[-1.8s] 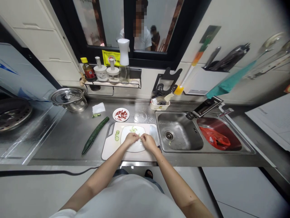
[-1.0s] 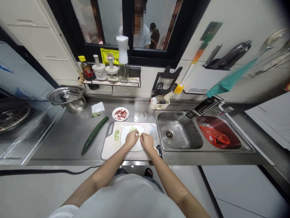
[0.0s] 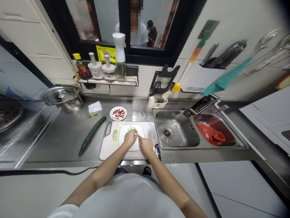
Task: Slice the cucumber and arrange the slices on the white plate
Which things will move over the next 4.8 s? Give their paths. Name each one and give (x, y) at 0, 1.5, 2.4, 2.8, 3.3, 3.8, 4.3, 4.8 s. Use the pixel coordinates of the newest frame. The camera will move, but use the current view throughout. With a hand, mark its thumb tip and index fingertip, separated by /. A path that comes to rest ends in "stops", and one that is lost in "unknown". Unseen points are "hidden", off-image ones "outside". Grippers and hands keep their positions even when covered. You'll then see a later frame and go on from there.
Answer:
thin cucumber slice: (115, 137) (115, 137) (115, 137) (115, 137) (115, 137) (114, 138) (114, 138) (125, 135)
left hand: (137, 134)/(137, 133) (137, 134)/(137, 133) (138, 134)/(137, 134) (126, 138)/(126, 138) (113, 139)/(111, 137) (114, 138)/(112, 138) (114, 138)/(113, 139) (124, 134)/(122, 133)
right hand: (140, 139)/(139, 137) (142, 138)/(141, 138) (142, 139)/(141, 138) (142, 140)/(141, 139) (142, 141)/(140, 140) (142, 140)/(141, 139) (141, 141)/(139, 140) (133, 134)/(131, 132)

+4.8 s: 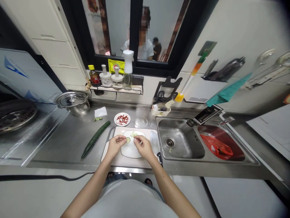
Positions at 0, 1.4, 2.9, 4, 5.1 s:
thin cucumber slice: (128, 140) (129, 143) (140, 141) stops
left hand: (127, 139)/(125, 139) (130, 142)/(128, 136) (139, 142)/(139, 141) (140, 141)/(140, 143) (140, 144)/(141, 144)
right hand: (135, 140)/(134, 138) (132, 145)/(131, 147) (142, 140)/(142, 141) stops

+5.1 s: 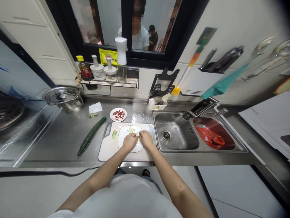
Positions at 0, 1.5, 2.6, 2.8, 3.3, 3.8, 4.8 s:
thin cucumber slice: (114, 137) (114, 137) (114, 137) (114, 137) (114, 137) (114, 137) (119, 133)
left hand: (137, 139)/(139, 138) (138, 139)/(137, 139) (137, 139)/(138, 138) (135, 139)/(137, 138) (122, 142)/(123, 142) (111, 139)/(111, 139) (119, 132)/(117, 130)
right hand: (140, 135)/(140, 135) (142, 135)/(142, 135) (143, 138)/(140, 137) (142, 138)/(140, 136) (140, 141)/(138, 140) (134, 148)/(131, 148) (132, 139)/(130, 139)

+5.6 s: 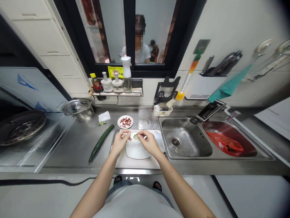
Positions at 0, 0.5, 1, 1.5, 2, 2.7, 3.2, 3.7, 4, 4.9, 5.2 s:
thin cucumber slice: (136, 137) (136, 137) (137, 137) (137, 138) (138, 142) (139, 149) (138, 151) stops
left hand: (132, 133)/(130, 132) (136, 136)/(135, 131) (137, 136)/(135, 131) (138, 137)/(134, 131) (138, 141)/(136, 135) (139, 148)/(137, 143) (135, 150)/(137, 147) (135, 150)/(137, 149) stops
right hand: (139, 135)/(137, 136) (138, 138)/(136, 139) (139, 139)/(136, 139) (139, 139)/(138, 141) (139, 142)/(139, 144) (140, 149)/(140, 152) (141, 152)/(139, 154) stops

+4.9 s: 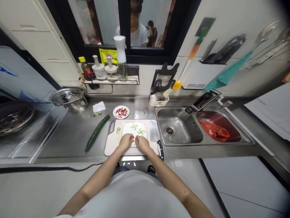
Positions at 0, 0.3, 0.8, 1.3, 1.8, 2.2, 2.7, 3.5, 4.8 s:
thin cucumber slice: (118, 131) (118, 131) (118, 131) (118, 131) (118, 131) (118, 131) (118, 130) (130, 131) (132, 133)
left hand: (132, 139)/(133, 138) (131, 138)/(132, 138) (132, 139)/(133, 140) (132, 138)/(133, 139) (119, 135)/(120, 135) (117, 132)/(115, 131) (118, 131)/(117, 130) (129, 131)/(127, 128) (132, 133)/(132, 129)
right hand: (137, 139)/(136, 140) (136, 140)/(135, 142) (136, 141)/(134, 141) (136, 140)/(134, 141) (140, 138)/(138, 139) (141, 140)/(139, 140) (142, 140)/(139, 141) (133, 129)/(131, 130) (134, 134)/(133, 135)

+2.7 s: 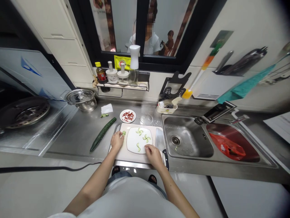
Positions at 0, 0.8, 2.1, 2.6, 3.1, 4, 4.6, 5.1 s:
thin cucumber slice: (123, 134) (137, 137) (138, 139) (138, 140) (139, 142) (138, 147) stops
left hand: (123, 135)/(122, 134) (136, 137)/(133, 134) (137, 139)/(138, 135) (138, 139)/(137, 132) (139, 140)/(138, 133) (136, 146)/(137, 146) (136, 146)/(136, 146) (137, 150)/(139, 148)
right hand: (146, 148)/(144, 148) (139, 136)/(137, 136) (140, 140)/(139, 141) (139, 140)/(138, 142) (140, 141)/(139, 143) (141, 144)/(140, 146) stops

